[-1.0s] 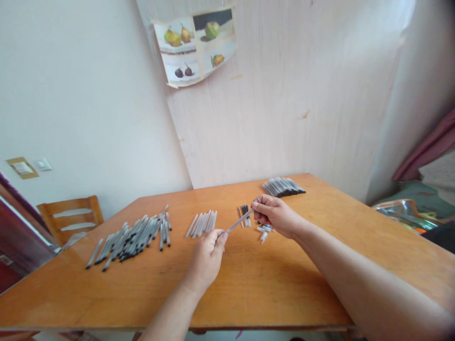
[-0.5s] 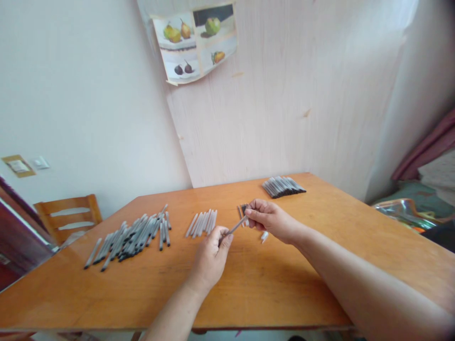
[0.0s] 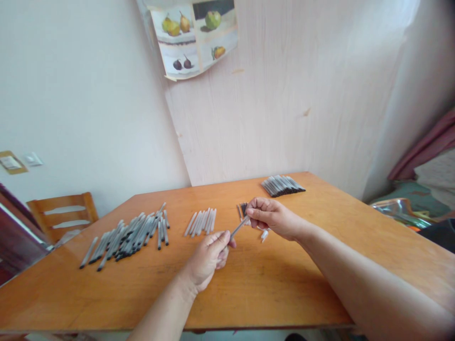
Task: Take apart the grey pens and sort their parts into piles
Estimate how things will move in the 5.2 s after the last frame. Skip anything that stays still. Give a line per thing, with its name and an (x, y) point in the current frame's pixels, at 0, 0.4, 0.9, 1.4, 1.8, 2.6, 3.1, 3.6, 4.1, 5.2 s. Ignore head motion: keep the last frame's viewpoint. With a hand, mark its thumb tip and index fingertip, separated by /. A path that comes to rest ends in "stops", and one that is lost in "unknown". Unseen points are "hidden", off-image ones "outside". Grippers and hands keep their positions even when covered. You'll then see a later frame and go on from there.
grey pen barrel: (237, 228) (233, 230) (228, 222) (216, 221) (213, 221) (215, 224) (214, 226) (214, 229) (211, 226) (205, 227)
translucent pen cap: (247, 219) (244, 221) (270, 197) (283, 216) (283, 216) (283, 216) (283, 216) (283, 216) (283, 216) hidden
black pen tip: hidden hidden hidden hidden (223, 240) (229, 236) (227, 237) (227, 237) (228, 233) (252, 213)
left hand: (228, 234)/(233, 246) (234, 239)/(234, 238) (222, 228)/(230, 239) (215, 228)/(222, 229) (218, 227)/(220, 226) (221, 226)/(221, 229) (218, 227)/(219, 228) (217, 227)/(219, 229) (218, 227)/(218, 229) (213, 224)/(212, 227)
right hand: (249, 211)/(252, 217) (243, 213)/(248, 222) (272, 195)/(274, 195) (282, 211)/(284, 212) (267, 206)/(270, 213) (229, 239)/(234, 247) (228, 238)/(234, 243) (228, 239)/(233, 245) (229, 236)/(233, 242) (254, 217)/(255, 219)

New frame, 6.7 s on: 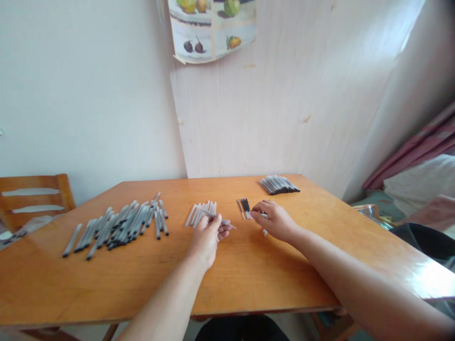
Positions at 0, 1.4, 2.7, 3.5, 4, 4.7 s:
grey pen barrel: (216, 219) (185, 205) (190, 216) stops
grey pen barrel: (164, 209) hidden hidden (172, 204) (186, 194) (248, 204)
left hand: (223, 216)/(220, 219) (186, 215)/(183, 213) (161, 215)/(160, 214) (173, 212)/(174, 214) (178, 204)/(181, 198) (246, 212)/(248, 214)
right hand: (253, 214)/(253, 216) (247, 213)/(253, 218) (252, 208)/(260, 216) (253, 207)/(261, 215) (251, 204)/(253, 210) (256, 192)/(256, 202)

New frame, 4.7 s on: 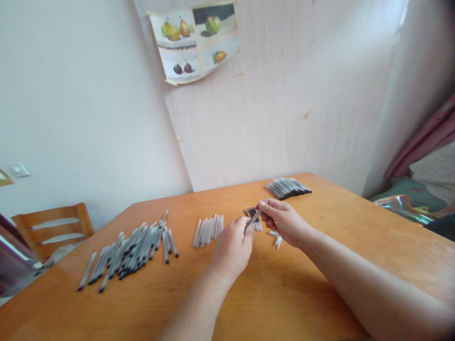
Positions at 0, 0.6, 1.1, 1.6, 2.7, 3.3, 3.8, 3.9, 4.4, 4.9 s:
grey pen barrel: (253, 219) (245, 219) (232, 223) (226, 220) (228, 218) (228, 218) (228, 219) (227, 219) (227, 219) (217, 221)
translucent pen cap: (259, 212) (281, 193) (278, 206) hidden hidden hidden hidden hidden hidden hidden
black pen tip: hidden hidden hidden (237, 237) (245, 227) (246, 227) (247, 227) (246, 228) (248, 227) (256, 227)
left hand: (253, 227)/(256, 227) (243, 225)/(248, 228) (233, 223)/(239, 223) (229, 220)/(229, 217) (231, 219)/(228, 220) (232, 219)/(229, 220) (232, 219)/(229, 221) (232, 219)/(229, 221) (231, 219)/(228, 221) (220, 218)/(219, 220)
right hand: (260, 204)/(262, 214) (281, 189)/(282, 195) (277, 210)/(278, 210) (273, 213)/(275, 216) (247, 228)/(251, 238) (247, 226)/(251, 235) (246, 229)/(252, 232) (247, 227)/(252, 234) (248, 231)/(252, 233) (259, 226)/(259, 228)

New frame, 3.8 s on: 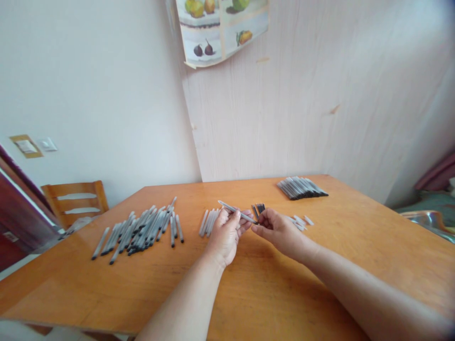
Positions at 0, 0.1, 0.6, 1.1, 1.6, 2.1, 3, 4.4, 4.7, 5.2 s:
grey pen barrel: (237, 211) (236, 211) (235, 212) (225, 213) (226, 212) (231, 211) (202, 206) (210, 207) (212, 208) (219, 208)
thin black ink refill: hidden hidden hidden (243, 218) (244, 220) (250, 220) (265, 199) (276, 204) (273, 209) (268, 215)
black pen tip: (256, 223) (255, 223) (256, 222) (265, 223) (287, 218) hidden hidden hidden hidden hidden
left hand: (241, 212)/(237, 213) (241, 212)/(237, 213) (240, 212)/(236, 214) (228, 210)/(227, 211) (229, 211)/(229, 211) (235, 210)/(232, 212) (206, 205)/(204, 207) (214, 206)/(211, 208) (216, 206)/(213, 209) (224, 209)/(218, 204)
right hand: (254, 224)/(260, 228) (255, 223)/(259, 230) (257, 227)/(260, 229) (268, 223)/(268, 225) (290, 219)/(291, 221) (263, 222)/(266, 229) (283, 208)/(285, 216) (292, 207)/(295, 215) (284, 214)/(287, 221) (281, 218)/(282, 224)

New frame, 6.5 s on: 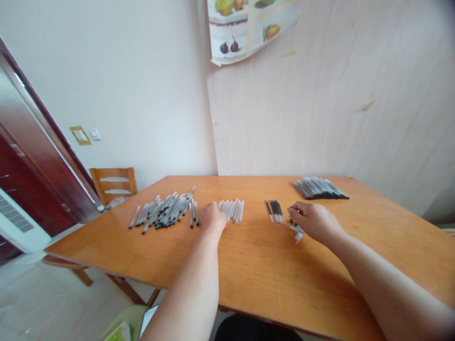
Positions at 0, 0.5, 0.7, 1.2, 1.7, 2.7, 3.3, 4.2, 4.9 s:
grey pen barrel: (196, 213) (196, 213) hidden hidden hidden (284, 205) (269, 214) (289, 198) (278, 212)
left hand: (216, 212)/(218, 209) (217, 208)/(216, 203) (209, 207)/(208, 202) (199, 217)/(194, 220) (201, 218)/(195, 220) (277, 207)/(277, 210) (268, 196)/(270, 198) (267, 208)/(262, 206) (277, 205)/(279, 207)
right hand: (291, 210)/(293, 217) (292, 209)/(295, 216) (292, 208)/(295, 216) (292, 208)/(294, 215) (292, 208)/(295, 214) (289, 200)/(285, 207) (279, 205)/(276, 218) (294, 194)/(286, 201) (283, 202)/(278, 218)

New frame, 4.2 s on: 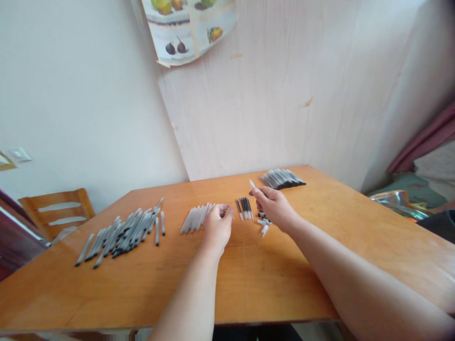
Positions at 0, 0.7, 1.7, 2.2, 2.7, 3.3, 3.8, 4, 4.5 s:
grey pen barrel: (257, 194) (249, 210) (224, 203) (221, 204) (221, 204) (220, 205) (218, 206) (215, 208) (209, 210)
black pen tip: hidden hidden (239, 212) (237, 212) (236, 212) (237, 213) (238, 214) (239, 215) (250, 207)
left hand: (233, 209)/(230, 208) (240, 205)/(244, 206) (224, 201)/(225, 204) (222, 200)/(222, 205) (222, 201)/(222, 206) (222, 201)/(221, 206) (220, 201)/(219, 207) (215, 200)/(216, 207) (206, 203)/(211, 207)
right hand: (254, 192)/(250, 200) (244, 202)/(243, 218) (240, 211)/(240, 223) (238, 211)/(239, 222) (236, 212)/(241, 218) (237, 214)/(241, 218) (238, 217)/(242, 218) (239, 218)/(243, 217) (250, 210)/(251, 212)

